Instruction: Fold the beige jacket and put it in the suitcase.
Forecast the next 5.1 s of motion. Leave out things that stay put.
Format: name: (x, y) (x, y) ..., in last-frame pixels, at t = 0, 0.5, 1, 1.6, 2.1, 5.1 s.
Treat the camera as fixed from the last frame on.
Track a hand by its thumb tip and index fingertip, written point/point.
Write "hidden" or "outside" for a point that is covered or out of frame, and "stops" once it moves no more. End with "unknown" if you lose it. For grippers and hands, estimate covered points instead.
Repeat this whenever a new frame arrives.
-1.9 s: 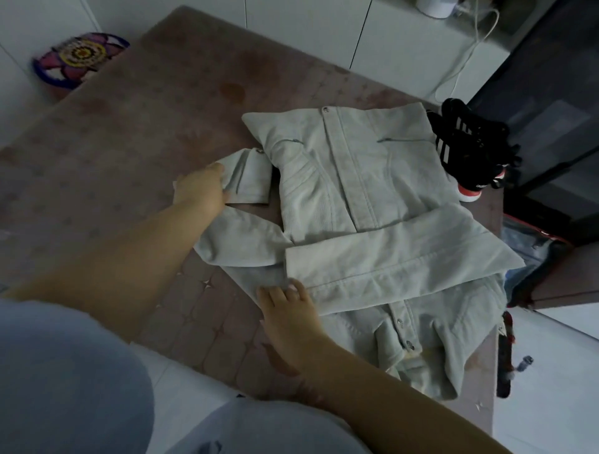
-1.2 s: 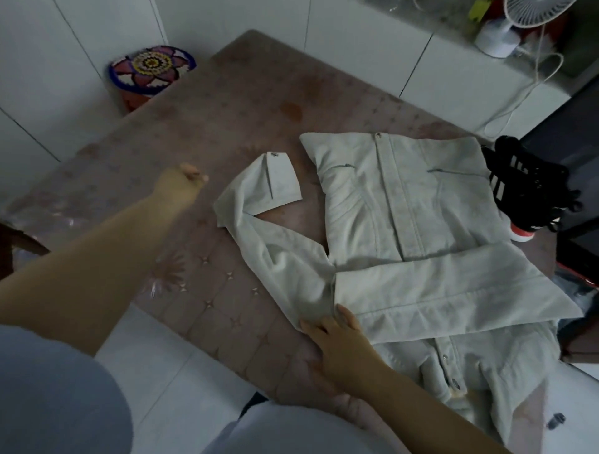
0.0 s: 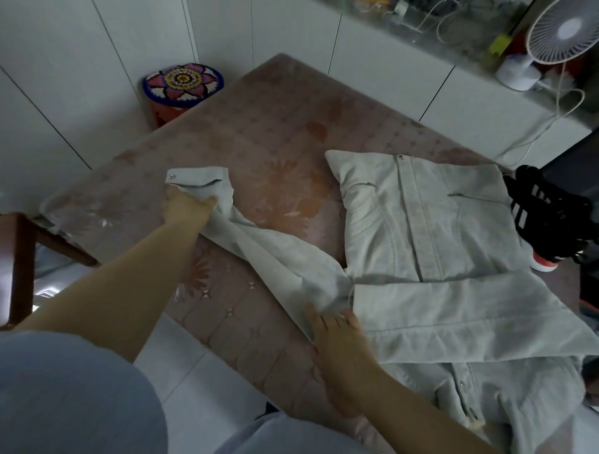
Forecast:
beige jacket: (435, 281) (438, 284) (441, 287) (471, 324) (464, 315) (436, 280)
right hand: (314, 359)/(313, 299) (311, 371)/(308, 334) (318, 374)/(313, 338) (536, 281)/(498, 265) (547, 350)/(560, 339) (542, 276)/(538, 247)

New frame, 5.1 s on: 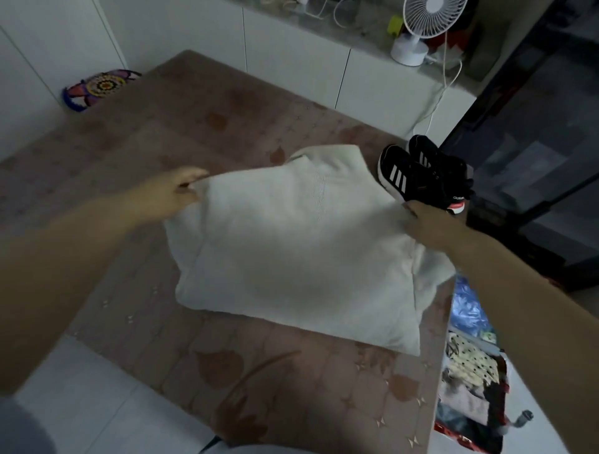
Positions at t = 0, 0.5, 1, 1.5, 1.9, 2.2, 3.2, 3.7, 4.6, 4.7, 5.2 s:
beige jacket: (304, 248) (305, 260) (311, 261) (325, 247) (367, 276) (369, 266) (380, 274) (376, 284) outside outside (502, 392)
left hand: (219, 196)/(213, 171) (238, 261)/(232, 246) (210, 254)/(200, 259) (294, 209)/(282, 198) (389, 267)/(390, 223) (386, 293)/(387, 254) (378, 241)/(382, 207) (376, 235)/(353, 205) (546, 419)/(497, 403) (542, 411)/(501, 403) (477, 360)/(447, 361)
right hand: (400, 233)/(401, 207) (351, 295)/(362, 271) (235, 318)/(247, 271) (241, 259)/(293, 214) (392, 327)/(412, 320) (395, 291)/(409, 285) (411, 293)/(435, 274) (389, 314)/(386, 331) outside outside (543, 404)/(533, 412)

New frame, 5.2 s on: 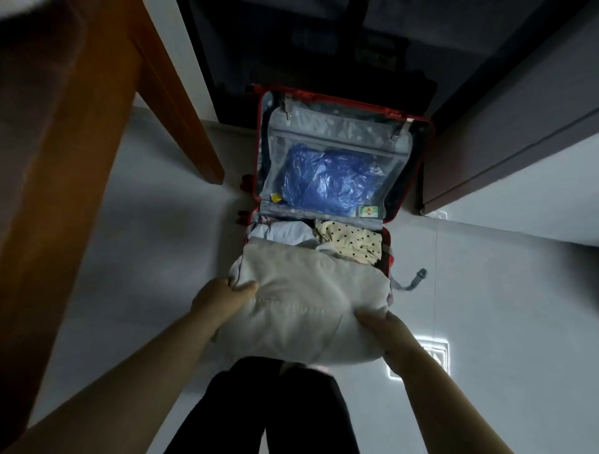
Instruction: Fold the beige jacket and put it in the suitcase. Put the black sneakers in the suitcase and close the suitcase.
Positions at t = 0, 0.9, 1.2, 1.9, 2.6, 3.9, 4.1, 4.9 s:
beige jacket: (304, 302) (291, 257) (292, 252) (288, 257) stops
black sneaker with white stripes: outside outside outside outside outside (17, 42) (223, 191) (278, 301)
black sneaker with white stripes: outside outside outside outside outside (259, 101) (370, 217) (342, 313)
left hand: (263, 275)/(244, 284) (292, 257)/(289, 237) (296, 252)/(293, 230) (278, 282)/(275, 242) (2, 179)/outside (9, 118)/outside (214, 230)/(145, 163) (271, 300)/(273, 281)
right hand: (347, 304)/(353, 308) (326, 251)/(328, 257) (306, 269)/(313, 247) (324, 289)/(326, 258) (143, 168)/(151, 76) (287, 137)/(311, 88) (401, 243)/(410, 204) (355, 315)/(355, 303)

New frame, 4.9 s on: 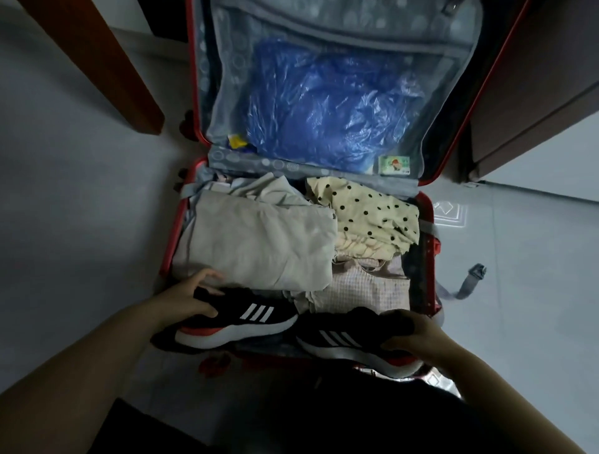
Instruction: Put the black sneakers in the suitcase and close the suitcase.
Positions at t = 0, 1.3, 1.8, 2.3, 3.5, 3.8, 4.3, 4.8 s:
black sneaker with white stripes: (356, 342) (340, 332) stops
left hand: (218, 319)/(226, 283) (231, 309)/(213, 272) unknown
right hand: (381, 348)/(381, 323) (429, 279)/(415, 294) unknown

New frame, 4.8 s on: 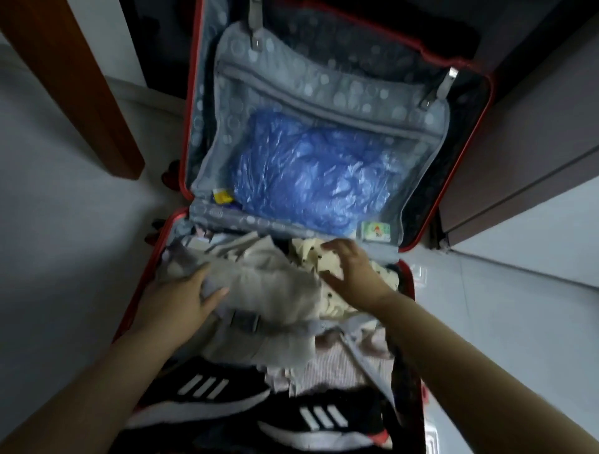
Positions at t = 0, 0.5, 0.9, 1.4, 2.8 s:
red hard-shell suitcase: (299, 234) (313, 227) (305, 235) (316, 243) (284, 318)
left hand: (226, 285)/(211, 255) (294, 94)/(292, 33) (265, 119)/(267, 45) (337, 73)/outside outside/(206, 405)
right hand: (320, 271)/(321, 244) (405, 65)/(433, 15) (438, 40)/(422, 31) (511, 121)/(503, 98) outside/(318, 449)

